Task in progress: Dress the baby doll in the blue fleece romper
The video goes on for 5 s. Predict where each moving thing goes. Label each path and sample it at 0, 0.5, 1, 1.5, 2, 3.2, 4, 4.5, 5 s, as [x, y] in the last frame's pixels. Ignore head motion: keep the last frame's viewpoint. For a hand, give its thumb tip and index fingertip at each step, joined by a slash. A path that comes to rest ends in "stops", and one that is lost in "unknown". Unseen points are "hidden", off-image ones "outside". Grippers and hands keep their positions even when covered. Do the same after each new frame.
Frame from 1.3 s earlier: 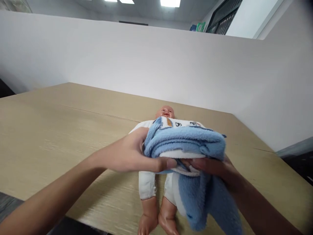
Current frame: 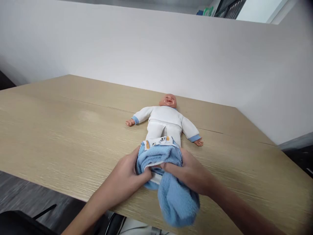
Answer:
blue fleece romper: [167, 172] [157, 183] [159, 175] [163, 165] [168, 172] [179, 175] [175, 170] stops
left hand: [150, 167]/[154, 157] [143, 181]/[146, 174] [142, 168]/[141, 156] [141, 154]/[144, 147] [153, 156]/[155, 140] [169, 181]/[179, 175] [166, 174]/[179, 171] [163, 178]/[177, 172] [173, 169]/[186, 161]
right hand: [160, 162]/[157, 156] [156, 181]/[152, 168] [159, 174]/[154, 162] [170, 164]/[164, 146] [185, 164]/[172, 148] [200, 175]/[181, 162] [191, 166]/[177, 161] [198, 173]/[184, 168] [187, 158]/[180, 148]

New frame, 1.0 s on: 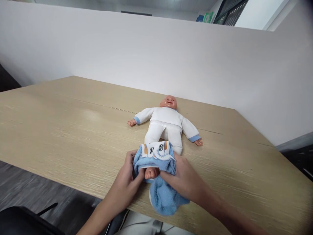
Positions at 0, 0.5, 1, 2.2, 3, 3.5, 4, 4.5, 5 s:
blue fleece romper: [160, 171] [164, 161] [169, 168] [180, 170] [176, 166] [175, 164] [176, 165] [178, 177] [178, 181]
left hand: [145, 164]/[144, 153] [144, 150]/[146, 145] [156, 152]/[157, 138] [171, 175]/[179, 170] [168, 169]/[179, 167] [165, 172]/[178, 168] [174, 165]/[187, 158] [177, 178]/[179, 160] [175, 183]/[179, 162]
right hand: [161, 170]/[156, 159] [171, 160]/[166, 144] [186, 161]/[173, 146] [199, 170]/[182, 160] [191, 163]/[178, 159] [197, 168]/[184, 165] [187, 155]/[181, 147] [184, 187]/[186, 177] [191, 191]/[189, 180]

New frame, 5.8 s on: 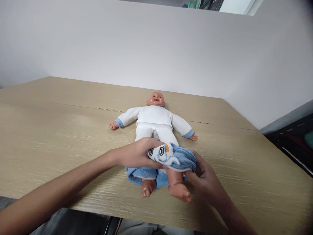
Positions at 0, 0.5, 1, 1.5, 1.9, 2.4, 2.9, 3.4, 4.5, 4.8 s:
blue fleece romper: [164, 162] [157, 157] [155, 152] [154, 153] [155, 151] [153, 149] [148, 149] [151, 152] [152, 150] [152, 149]
left hand: [166, 170]/[164, 161] [145, 154]/[148, 145] [140, 149]/[138, 146] [137, 137]/[138, 138] [139, 129]/[138, 133] [140, 126]/[136, 129] [141, 122]/[141, 125] [137, 130]/[137, 133] [139, 124]/[138, 129] [139, 121]/[142, 125]
right hand: [180, 166]/[179, 157] [176, 144]/[175, 145] [170, 136]/[167, 136] [170, 135]/[169, 136] [169, 130]/[167, 132] [164, 129]/[166, 132] [166, 130]/[166, 136] [172, 125]/[166, 126] [171, 127]/[168, 133] [171, 123]/[165, 125]

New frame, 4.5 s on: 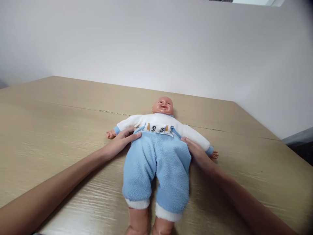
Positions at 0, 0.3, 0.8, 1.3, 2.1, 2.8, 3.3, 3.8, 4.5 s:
left hand: [143, 132]/[141, 136] [143, 128]/[146, 132] [134, 150]/[140, 141] [136, 135]/[142, 133] [140, 128]/[143, 130] [138, 135]/[137, 136] [141, 131]/[145, 130] [139, 124]/[139, 130] [137, 122]/[138, 126]
right hand: [180, 137]/[176, 142] [180, 132]/[172, 132] [182, 158]/[177, 144] [183, 142]/[180, 139] [184, 137]/[179, 134] [183, 147]/[179, 144] [184, 143]/[178, 143] [183, 139]/[184, 146] [189, 134]/[186, 134]

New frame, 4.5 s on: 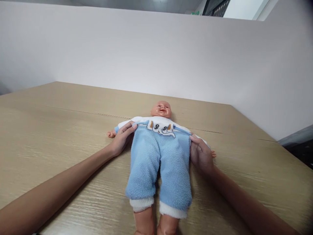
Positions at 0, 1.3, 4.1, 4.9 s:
blue fleece romper: [160, 162] [158, 149] [159, 158] [159, 160]
baby doll: [161, 143] [161, 136] [159, 140] [159, 141]
left hand: [138, 125]/[139, 129] [134, 130]/[135, 129] unknown
right hand: [188, 135]/[185, 136] [143, 112]/[136, 108] [155, 117]/[160, 118] [158, 121]/[163, 122]

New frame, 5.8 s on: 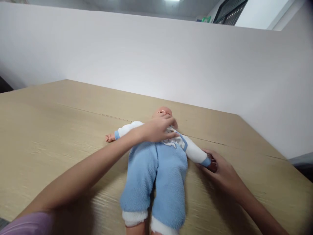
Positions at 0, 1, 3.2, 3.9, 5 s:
left hand: [177, 135]/[175, 129] [188, 137]/[185, 134] [177, 131]/[177, 128] [178, 131]/[174, 128] [185, 145]/[178, 143]
right hand: [199, 164]/[200, 152] [186, 142]/[180, 138] [186, 136]/[183, 136] [204, 153]/[208, 147] [195, 155]/[198, 150]

